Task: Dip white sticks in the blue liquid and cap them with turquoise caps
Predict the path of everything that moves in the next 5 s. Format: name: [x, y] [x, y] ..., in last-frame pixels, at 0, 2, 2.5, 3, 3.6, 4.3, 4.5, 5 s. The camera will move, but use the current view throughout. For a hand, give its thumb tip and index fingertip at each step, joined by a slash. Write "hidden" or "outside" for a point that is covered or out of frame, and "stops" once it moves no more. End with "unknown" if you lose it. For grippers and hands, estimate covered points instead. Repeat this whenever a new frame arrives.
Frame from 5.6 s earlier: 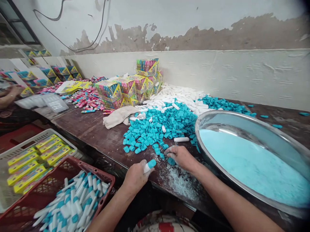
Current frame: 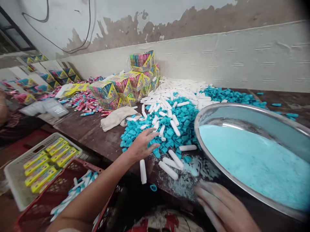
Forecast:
white stick: hidden hidden hidden [231, 149] [237, 158] [231, 158] [234, 157] [242, 156]
left hand: [159, 145]/[161, 134] [171, 167]/[177, 163] unknown

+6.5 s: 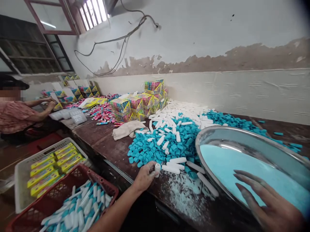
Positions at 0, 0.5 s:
right hand: [244, 190]/[238, 176] [221, 188]/[216, 179]

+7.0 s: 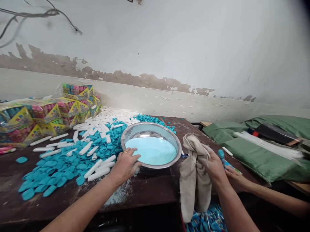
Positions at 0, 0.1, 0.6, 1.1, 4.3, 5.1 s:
beige cloth: [195, 173] [194, 172] [183, 179] [147, 184] hidden [10, 177]
left hand: [140, 161]/[141, 157] [140, 163]/[142, 162] [138, 162]/[140, 155] [131, 161]/[137, 150] unknown
right hand: [200, 157]/[198, 144] [194, 153]/[189, 141] [173, 171]/[175, 156] [140, 188]/[137, 166] [64, 191]/[51, 186] [129, 190]/[125, 187]

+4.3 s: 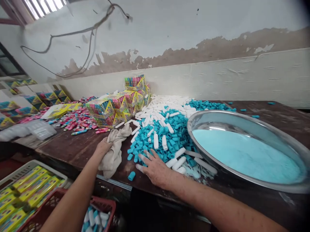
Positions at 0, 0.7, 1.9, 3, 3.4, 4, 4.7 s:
white stick: [171, 163] [171, 163] [171, 163] [165, 176] [156, 180] [147, 183] [149, 186]
right hand: [149, 175]/[139, 167] [222, 206]/[214, 198] unknown

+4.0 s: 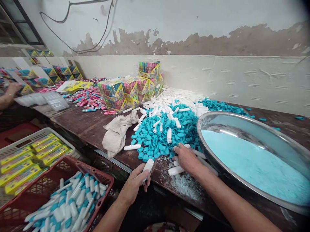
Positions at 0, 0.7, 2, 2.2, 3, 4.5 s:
white stick: [147, 168] [149, 171] [168, 196] [165, 194] [156, 187] hidden
turquoise cap: hidden hidden [176, 193] [173, 190] [164, 183] hidden
white stick: [176, 170] [176, 170] [176, 170] [176, 170] [176, 170] [191, 174]
left hand: [149, 170]/[151, 174] [152, 174]/[153, 178] [173, 203]/[167, 200] [169, 200]/[162, 197] [162, 193]/[156, 193] [157, 165]/[158, 159]
right hand: [175, 156]/[174, 154] [171, 154]/[168, 153] [178, 198]/[180, 196] [179, 186]/[176, 186] [170, 175]/[173, 175] [198, 178]/[193, 175]

